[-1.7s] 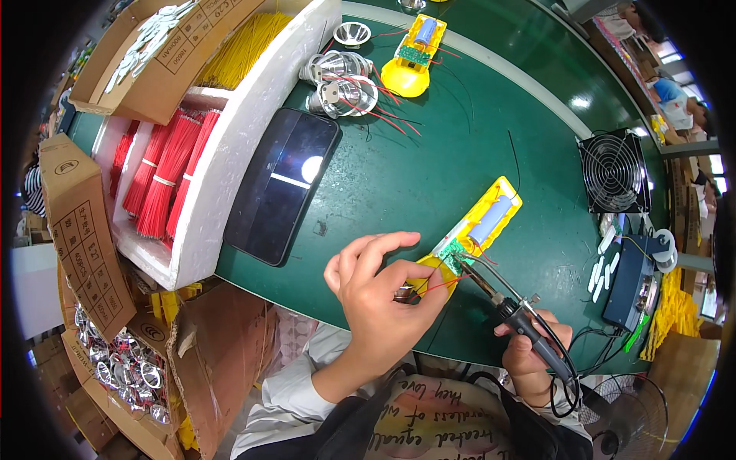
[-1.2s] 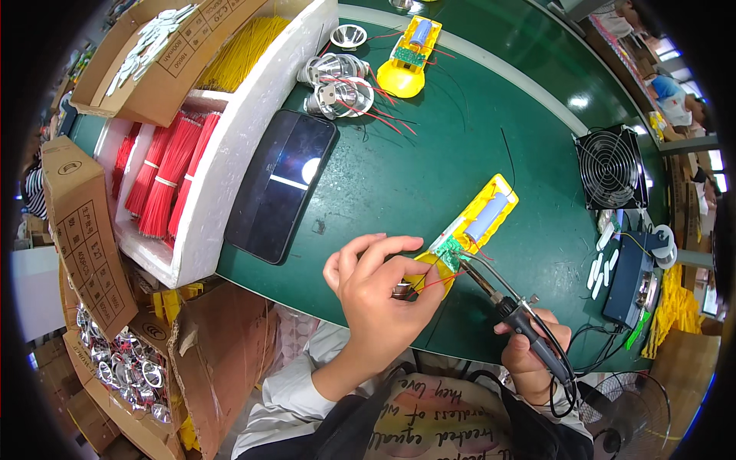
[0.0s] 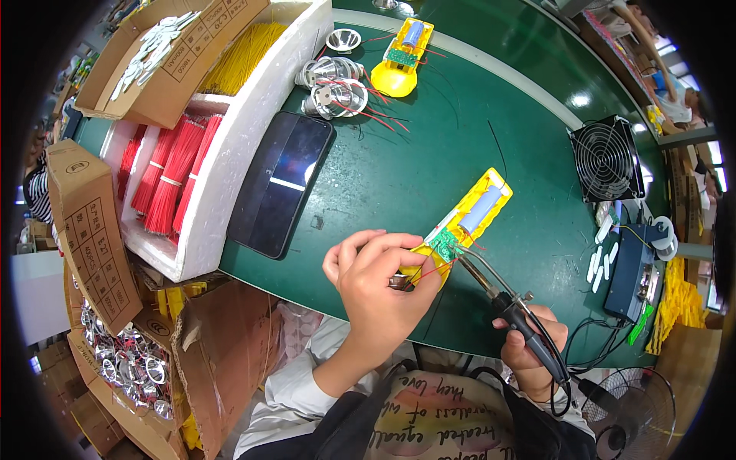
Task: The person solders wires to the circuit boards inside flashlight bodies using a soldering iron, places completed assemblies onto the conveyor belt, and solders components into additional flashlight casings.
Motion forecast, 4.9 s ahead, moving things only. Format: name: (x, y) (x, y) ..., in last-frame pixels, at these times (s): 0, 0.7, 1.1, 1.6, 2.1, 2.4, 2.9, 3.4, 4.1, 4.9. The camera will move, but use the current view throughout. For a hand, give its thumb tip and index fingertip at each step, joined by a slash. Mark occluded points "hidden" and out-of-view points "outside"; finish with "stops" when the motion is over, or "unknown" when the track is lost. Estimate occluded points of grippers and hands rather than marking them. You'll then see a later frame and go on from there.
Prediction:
soldering iron: (520, 321) (513, 312) (518, 326) (548, 328) (547, 327) (548, 326) (530, 333) (518, 326) (517, 325) (526, 335)
left hand: (422, 263)/(419, 264) (422, 260)/(419, 258) (421, 262)/(418, 258) (418, 263)/(415, 259) (416, 271)/(412, 270) (423, 290)/(423, 283) (422, 282)/(423, 279) stops
right hand: (500, 332)/(502, 320) (495, 324)/(496, 313) (500, 337)/(502, 327) (546, 332)/(556, 324) (546, 329)/(556, 323) (550, 331)/(561, 322) (536, 346)/(548, 326) (525, 339)/(538, 319) (529, 335)/(538, 318) (534, 346)/(543, 328)

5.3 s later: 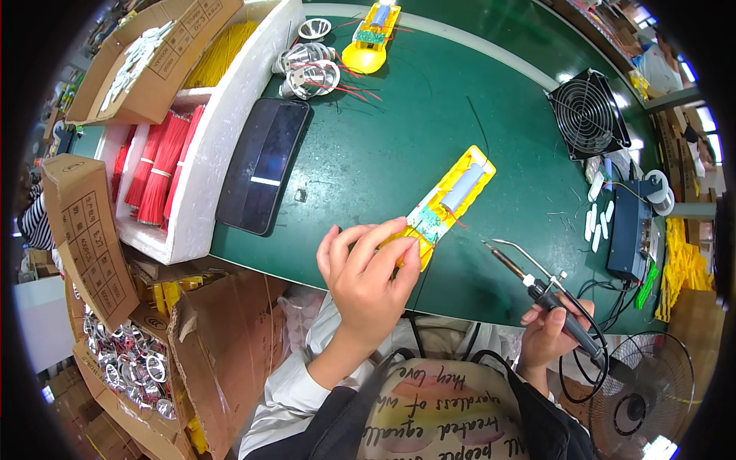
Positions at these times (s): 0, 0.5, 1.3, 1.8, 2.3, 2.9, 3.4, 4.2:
soldering iron: (550, 302) (604, 280) (623, 264) (569, 203) (574, 234) (546, 270) stops
yellow flashlight body with circuit board: (444, 206) (450, 209) (453, 244) (444, 266) stops
silver reflector cup with wires: hidden hidden (499, 190) (516, 292) stops
left hand: (410, 247)/(407, 244) (413, 227)/(424, 187) (430, 272)/(426, 217) (445, 275)/(449, 267) (437, 281)/(440, 274) (430, 287)/(438, 280) (428, 283)/(435, 278) unknown
right hand: (560, 313)/(563, 299) (609, 279)/(611, 277) (631, 272)/(635, 260) (569, 195)/(574, 194) (587, 224)/(588, 221) (547, 272)/(553, 260) (545, 273)/(549, 261) (543, 274)/(546, 261)

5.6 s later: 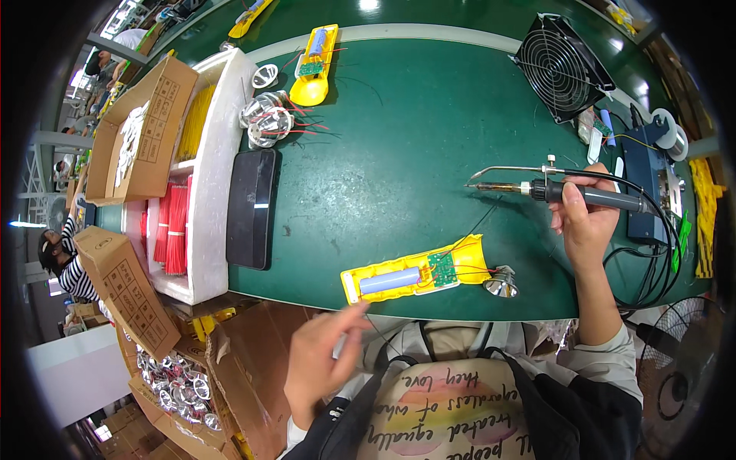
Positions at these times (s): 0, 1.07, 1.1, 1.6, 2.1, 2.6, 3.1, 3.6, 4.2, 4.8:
soldering iron: (559, 192) (542, 262) (542, 262) (539, 262) (539, 264) (546, 264) (565, 241) (647, 198) (635, 191) (622, 169)
yellow flashlight body with circuit board: (417, 273) (417, 273) (417, 273) (417, 273) (417, 273) (417, 273) (417, 273) (389, 77) (350, 1) (350, 1)
silver reflector cup with wires: (501, 282) (501, 282) (501, 282) (501, 282) (501, 282) (501, 282) (501, 282) (454, 79) outside outside
left hand: (357, 336)/(367, 314) (414, 296)/(415, 292) (415, 296)/(415, 291) (419, 294)/(415, 291) (419, 295)/(416, 292) (417, 295)/(416, 292) (414, 291)/(411, 290) (373, 107)/(354, 75) outside (330, 80)/(318, 74)
right hand: (565, 183)/(572, 180) (545, 262)/(557, 248) (544, 265)/(556, 250) (541, 265)/(554, 251) (541, 269)/(553, 252) (547, 272)/(557, 253) (567, 243)/(575, 231) (668, 204)/(663, 192) (651, 189)/(648, 189) (628, 162)/(626, 160)

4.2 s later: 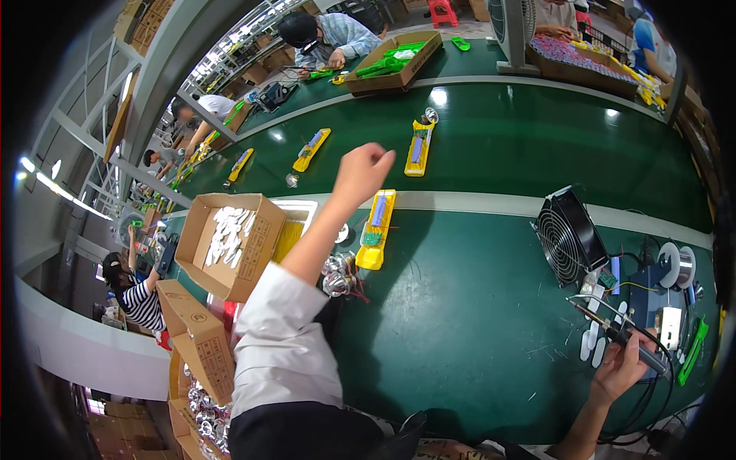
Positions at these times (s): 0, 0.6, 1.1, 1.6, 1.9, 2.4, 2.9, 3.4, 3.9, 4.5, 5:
soldering iron: (621, 338) (611, 321) (622, 322) (627, 319) (622, 314) (616, 320) (590, 317) (606, 329) (520, 404) (499, 386) (496, 387)
yellow flashlight body with circuit board: (376, 229) (391, 222) (439, 364) (434, 369) stops
left hand: (395, 155)/(384, 162) (393, 237)/(384, 229) (435, 377)/(420, 365) (368, 218)/(365, 218) (366, 219)/(365, 216) (386, 370)/(392, 363) (409, 372)/(407, 368) (413, 382)/(411, 378) (420, 388)/(417, 388) stops
right hand: (636, 335)/(636, 333) (617, 315)/(617, 311) (635, 320)/(634, 318) (633, 317)/(632, 314) (631, 312)/(628, 312) (626, 316)/(625, 312) (585, 311)/(590, 309) (607, 321)/(610, 324) (521, 406)/(543, 393) (499, 384)/(512, 377) (495, 385)/(508, 378)

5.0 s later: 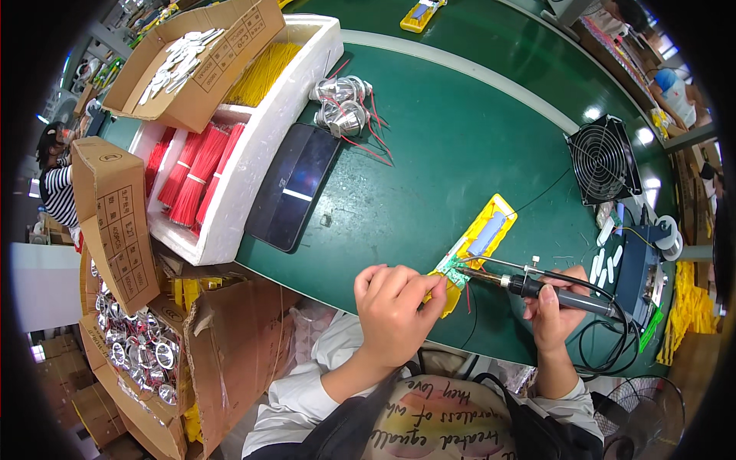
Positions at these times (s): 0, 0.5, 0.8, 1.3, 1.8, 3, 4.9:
soldering iron: (541, 290) (542, 291) (543, 293) (597, 276) (593, 267) (550, 298) (538, 300)
left hand: (438, 280)/(435, 284) (438, 280)/(435, 284) (437, 280)/(434, 284) (436, 280)/(434, 277) (427, 287)/(427, 284) (434, 299)/(435, 296) unknown
right hand: (542, 286)/(552, 281) (543, 289)/(554, 282) (544, 293)/(554, 285) (606, 272)/(612, 270) (599, 260)/(604, 261) (555, 295)/(564, 284) (541, 299)/(553, 288)

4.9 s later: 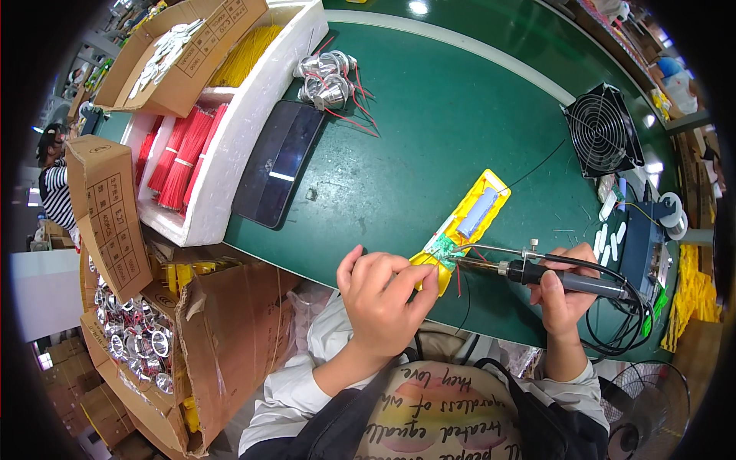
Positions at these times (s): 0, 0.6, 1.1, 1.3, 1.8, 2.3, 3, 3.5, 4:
soldering iron: (538, 275) (564, 273) (636, 254) (654, 251) (646, 241) (610, 227) (599, 226) (597, 260) (569, 277)
yellow flashlight body with circuit board: (461, 230) (461, 230) (460, 221) (454, 251) (446, 239) (473, 263) stops
silver reflector cup with wires: hidden hidden (371, 255) (422, 164) (477, 169) (529, 309) (538, 298) stops
right hand: (541, 274)/(554, 262) (574, 274)/(581, 260) (649, 256)/(648, 251) (670, 259)/(667, 256) (658, 241)/(655, 241) (621, 220)/(621, 221) (606, 219)/(608, 221) (606, 259)/(612, 252) (568, 278)/(575, 271)

